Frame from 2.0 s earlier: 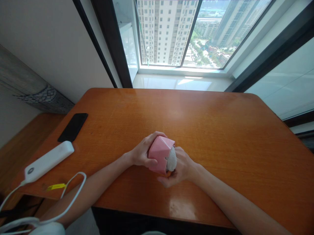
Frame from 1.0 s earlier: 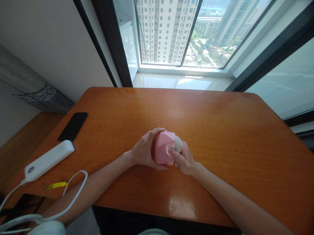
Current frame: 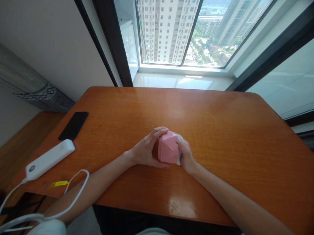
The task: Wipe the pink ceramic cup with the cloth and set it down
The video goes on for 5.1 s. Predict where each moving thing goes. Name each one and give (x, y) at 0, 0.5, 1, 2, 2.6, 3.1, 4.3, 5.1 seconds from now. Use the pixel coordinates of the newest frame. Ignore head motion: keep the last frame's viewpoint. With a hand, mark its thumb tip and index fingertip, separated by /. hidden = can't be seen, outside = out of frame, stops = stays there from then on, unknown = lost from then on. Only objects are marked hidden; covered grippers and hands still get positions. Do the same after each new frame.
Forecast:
light grey cloth: (180, 145) (177, 154) (181, 155) (183, 157) (176, 159) (180, 159) (173, 156) (171, 156)
left hand: (166, 171)/(167, 130) (158, 176)/(167, 127) (167, 162)/(173, 139) (167, 162)/(172, 138) (161, 175)/(170, 133) (168, 170)/(169, 135) (163, 175)/(167, 129) (164, 169)/(168, 130)
right hand: (177, 139)/(167, 147) (160, 163)/(169, 164) (174, 131)/(166, 135) (178, 131)/(167, 136) (156, 171)/(162, 160) (172, 137)/(160, 137) (156, 165)/(159, 154) (155, 165)/(160, 159)

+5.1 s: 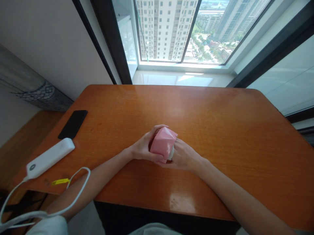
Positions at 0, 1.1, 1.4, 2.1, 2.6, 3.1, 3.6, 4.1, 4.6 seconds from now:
light grey cloth: (171, 153) (179, 155) (174, 150) (177, 145) (180, 156) (172, 152) (171, 157) (176, 158) (180, 157)
left hand: (164, 166)/(168, 127) (161, 176)/(163, 125) (163, 174)/(165, 126) (164, 175)/(165, 128) (164, 175)/(165, 129) (157, 172)/(165, 124) (160, 177)/(165, 129) (165, 172)/(164, 129) (165, 172)/(165, 128)
right hand: (154, 162)/(160, 156) (165, 141)/(158, 137) (155, 171)/(158, 153) (159, 157)/(159, 148) (165, 142)/(158, 138) (155, 160)/(162, 158) (153, 174)/(157, 159) (165, 149)/(158, 145) (165, 141)/(159, 138)

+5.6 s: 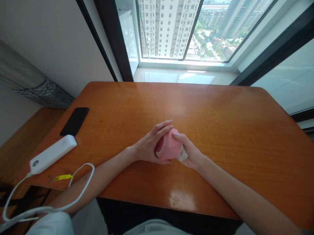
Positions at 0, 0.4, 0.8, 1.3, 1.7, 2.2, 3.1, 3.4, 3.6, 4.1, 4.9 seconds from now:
pink faceted ceramic cup: (169, 145) (164, 141) (166, 143) (159, 136) (159, 129) (155, 142) (162, 130) (165, 126) (167, 124) (168, 125) (166, 127)
light grey cloth: (183, 154) (171, 153) (179, 145) (177, 140) (212, 111) (164, 146) (171, 125) (175, 123) (178, 122) (180, 122) (170, 130)
left hand: (169, 171)/(171, 128) (165, 161)/(170, 123) (167, 168)/(168, 127) (158, 145)/(168, 120) (155, 130)/(164, 116) (164, 155)/(167, 144) (169, 134)/(169, 120) (165, 131)/(168, 118) stops
right hand: (171, 132)/(160, 134) (157, 157)/(163, 157) (164, 153)/(163, 148) (175, 150)/(170, 148) (171, 131)/(167, 119) (163, 148)/(160, 131) (171, 128)/(166, 114) (172, 126)/(174, 110) (173, 126)/(176, 110) (172, 127)/(177, 109) (166, 137)/(157, 125)

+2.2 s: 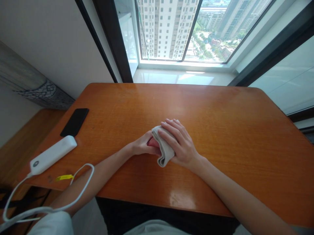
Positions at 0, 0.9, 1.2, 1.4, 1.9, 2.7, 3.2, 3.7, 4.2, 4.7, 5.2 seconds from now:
pink faceted ceramic cup: (154, 142) (162, 130) (164, 126) (166, 124) (168, 126) (165, 128) (164, 129) (168, 127) (167, 128) (163, 129) (163, 129)
light grey cloth: (163, 146) (170, 125) (173, 123) (177, 122) (179, 123) (169, 130) (172, 126) (178, 124) (177, 125) (170, 128) (168, 130)
left hand: (163, 154)/(166, 143) (168, 134)/(168, 120) (165, 132)/(168, 118) stops
right hand: (162, 148)/(159, 130) (170, 128)/(165, 114) (171, 126)/(172, 110) (172, 126)/(175, 110) (171, 127)/(176, 110) (165, 136)/(157, 125) (169, 132)/(168, 115) (172, 129)/(175, 111) (172, 130)/(173, 111) (169, 133)/(165, 117) (164, 135)/(154, 126)

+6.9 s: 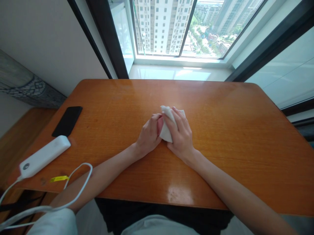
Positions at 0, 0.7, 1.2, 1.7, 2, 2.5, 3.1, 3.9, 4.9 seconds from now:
pink faceted ceramic cup: (160, 125) (167, 122) (168, 123) (161, 128) (164, 125) (163, 127) hidden hidden (163, 126)
light grey cloth: (167, 124) (178, 119) (180, 118) (169, 123) (175, 119) (173, 122) (165, 126) (165, 127) (174, 120)
right hand: (168, 129)/(161, 113) (171, 124)/(172, 106) (175, 121)/(174, 107) (168, 126)/(160, 114) (171, 124)/(173, 107) (171, 127)/(169, 109) (165, 132)/(155, 123) (165, 134)/(155, 123) (173, 126)/(172, 106)

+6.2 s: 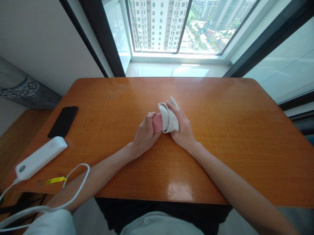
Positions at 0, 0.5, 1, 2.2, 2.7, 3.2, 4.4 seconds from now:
light grey cloth: (169, 117) (172, 116) (161, 124) (163, 118) (157, 127) (172, 116) (164, 118)
left hand: (160, 127)/(157, 116) (162, 130)/(159, 116) (163, 131)/(164, 118) (161, 126)/(159, 116) (167, 137)/(165, 122) (161, 126)/(159, 111) (162, 127)/(158, 118)
right hand: (169, 124)/(166, 104) (172, 121)/(171, 105) (162, 128)/(151, 117) (166, 125)/(165, 104) (159, 140)/(135, 132) (168, 123)/(169, 105) (165, 126)/(166, 107)

